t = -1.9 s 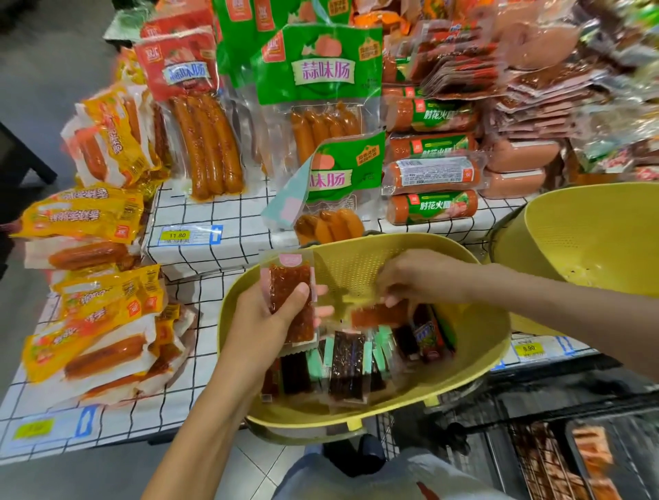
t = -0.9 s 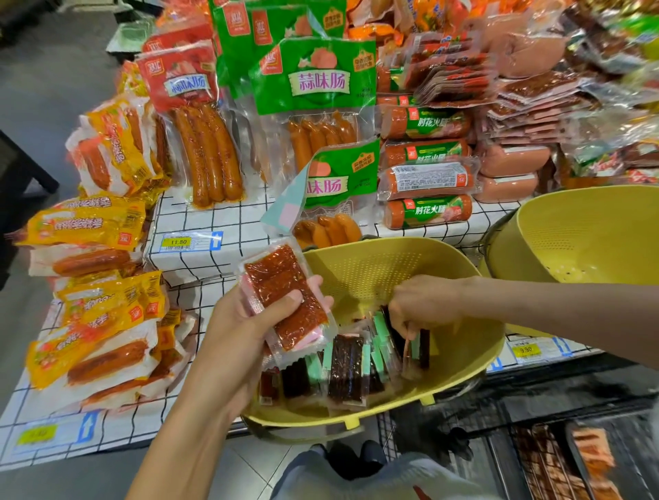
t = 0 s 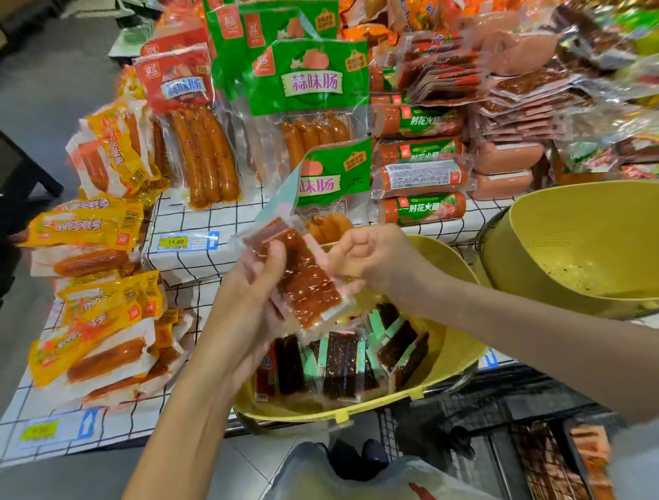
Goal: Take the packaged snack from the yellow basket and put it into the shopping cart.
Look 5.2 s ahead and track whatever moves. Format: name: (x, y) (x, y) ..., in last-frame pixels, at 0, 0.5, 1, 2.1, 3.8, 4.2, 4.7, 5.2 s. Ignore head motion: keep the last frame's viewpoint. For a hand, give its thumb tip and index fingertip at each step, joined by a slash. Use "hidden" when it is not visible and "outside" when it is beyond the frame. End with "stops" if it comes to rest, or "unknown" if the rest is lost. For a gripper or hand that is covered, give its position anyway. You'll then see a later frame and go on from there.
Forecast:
stack of red snack packets: (297, 273) (167, 297) (171, 315) (414, 307) outside stops
red snack packets: hidden hidden (281, 320) (506, 351) outside stops
left hand: (288, 251)/(300, 236) (186, 286)/(185, 252) (181, 307)/(173, 272) (433, 311)/(420, 282) outside outside outside/(537, 490) outside

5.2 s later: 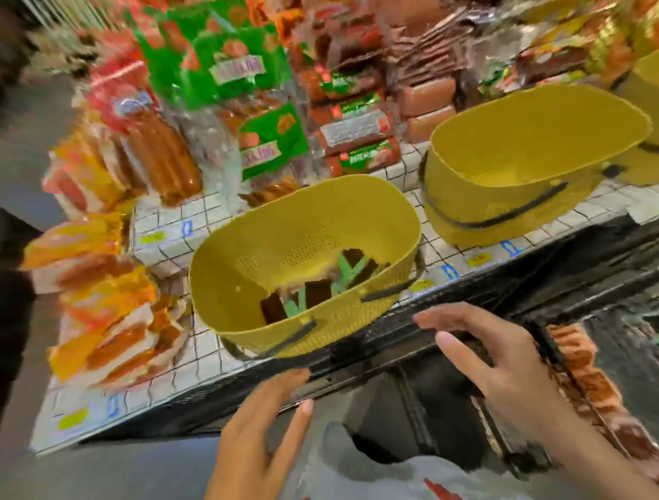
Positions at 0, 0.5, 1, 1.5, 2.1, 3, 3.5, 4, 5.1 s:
stack of dark snacks in green packets: hidden hidden hidden (241, 243) (240, 248) (250, 266) (248, 252) (240, 266) (234, 254)
left hand: (317, 402)/(321, 381) (180, 303)/(185, 279) (207, 302)/(206, 280) (257, 240)/(235, 210) (248, 244)/(250, 237) (249, 248)/(242, 232) (252, 236)/(241, 224) (248, 253)/(232, 235) (227, 235)/(206, 228)
right hand: (432, 338)/(417, 321) (267, 275)/(263, 267) (303, 301)/(307, 272) (242, 226)/(240, 222) (356, 288)/(355, 289) (357, 291)/(356, 291) (255, 234)/(267, 238) (355, 264)/(326, 259) (299, 260)/(296, 253)

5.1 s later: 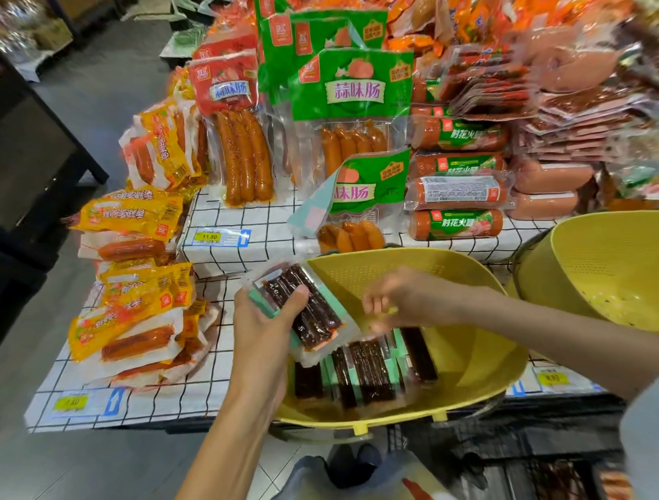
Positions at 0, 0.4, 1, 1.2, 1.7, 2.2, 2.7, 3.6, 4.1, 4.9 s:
stack of dark snacks in green packets: (303, 308) (302, 312) (330, 322) (312, 326) (302, 326) (337, 324) (351, 316) (333, 295) (427, 332) outside
stack of dark snacks in green packets: hidden hidden hidden hidden hidden hidden hidden (392, 304) (539, 387) outside
left hand: (303, 288)/(281, 267) (306, 290)/(287, 271) (322, 290)/(316, 275) (326, 304)/(304, 280) (311, 302)/(292, 281) (348, 302)/(329, 274) (363, 291)/(367, 245) (335, 312)/(325, 255) (462, 358)/(441, 291) outside

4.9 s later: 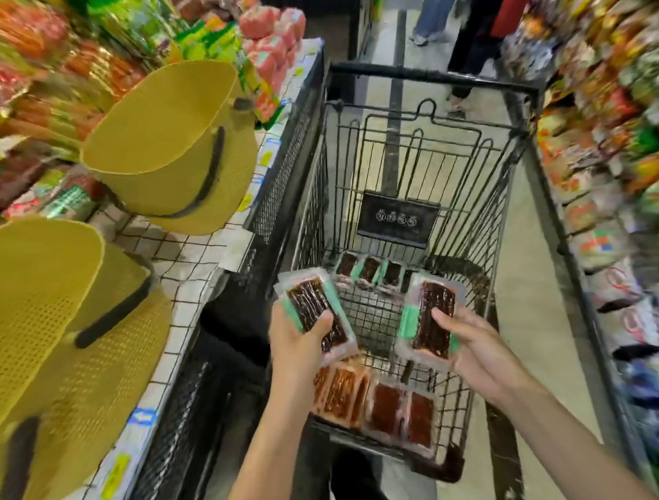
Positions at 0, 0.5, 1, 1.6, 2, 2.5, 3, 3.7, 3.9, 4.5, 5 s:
stack of dark snacks in green packets: (315, 314) (357, 257) (349, 268) (349, 264) (349, 264) hidden hidden hidden hidden hidden hidden
stack of dark snacks in green packets: (431, 320) (423, 278) (412, 281) (412, 277) (412, 277) hidden hidden hidden hidden hidden hidden
left hand: (326, 314)/(305, 291) (365, 257)/(352, 250) (374, 270)/(358, 253) (350, 277)/(347, 264) (254, 465)/(252, 436) outside unknown
right hand: (431, 320)/(419, 302) (422, 275)/(427, 273) (413, 278)/(429, 275) (395, 286)/(393, 275) (347, 407)/(324, 396) outside unknown

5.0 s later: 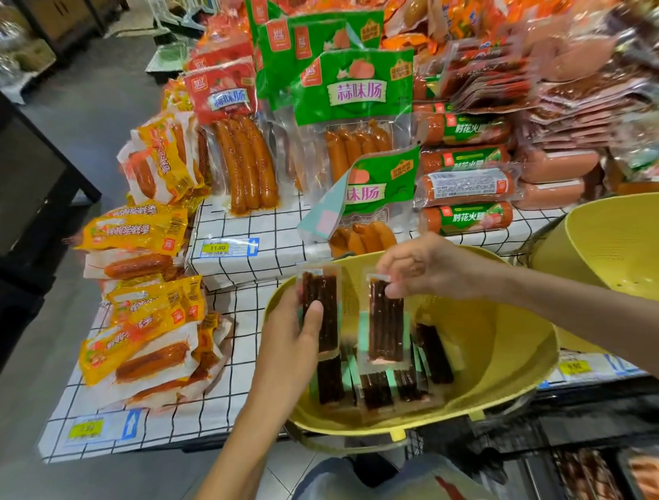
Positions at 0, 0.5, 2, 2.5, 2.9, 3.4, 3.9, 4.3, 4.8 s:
stack of dark snacks in green packets: (320, 312) (333, 326) (333, 323) (337, 322) (328, 313) (320, 317) (337, 328) (331, 328) (363, 335)
left hand: (323, 293)/(332, 275) (349, 313)/(334, 296) (351, 316)/(334, 293) (353, 315)/(337, 285) (341, 309)/(326, 280) (333, 306)/(323, 282) (351, 313)/(338, 287) (347, 309)/(334, 285) (360, 297)/(359, 283)
right hand: (385, 295)/(382, 289) (437, 376)/(430, 351) (409, 348)/(410, 334) (345, 291)/(354, 284) (390, 374)/(423, 362) (408, 296)/(415, 293) (397, 349)/(437, 355) (408, 344)/(428, 332) (366, 317)/(350, 316)

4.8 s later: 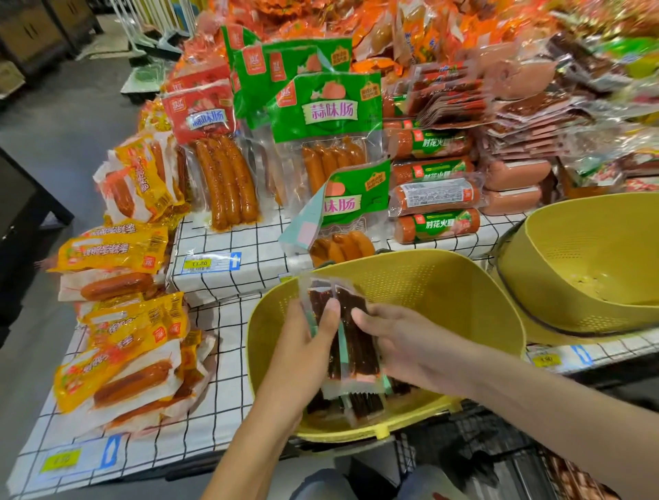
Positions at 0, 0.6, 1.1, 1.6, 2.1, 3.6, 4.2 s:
stack of dark snacks in green packets: (343, 335) (369, 325) (365, 322) (490, 312) outside outside outside
stack of dark snacks in green packets: hidden hidden (394, 321) (566, 345) outside outside outside
left hand: (340, 300)/(338, 289) (375, 327)/(373, 269) (355, 325)/(350, 281) (478, 312)/(448, 283) outside outside outside
right hand: (347, 320)/(332, 322) (377, 300)/(340, 306) (384, 306)/(355, 285) (562, 343)/(518, 310) outside outside outside

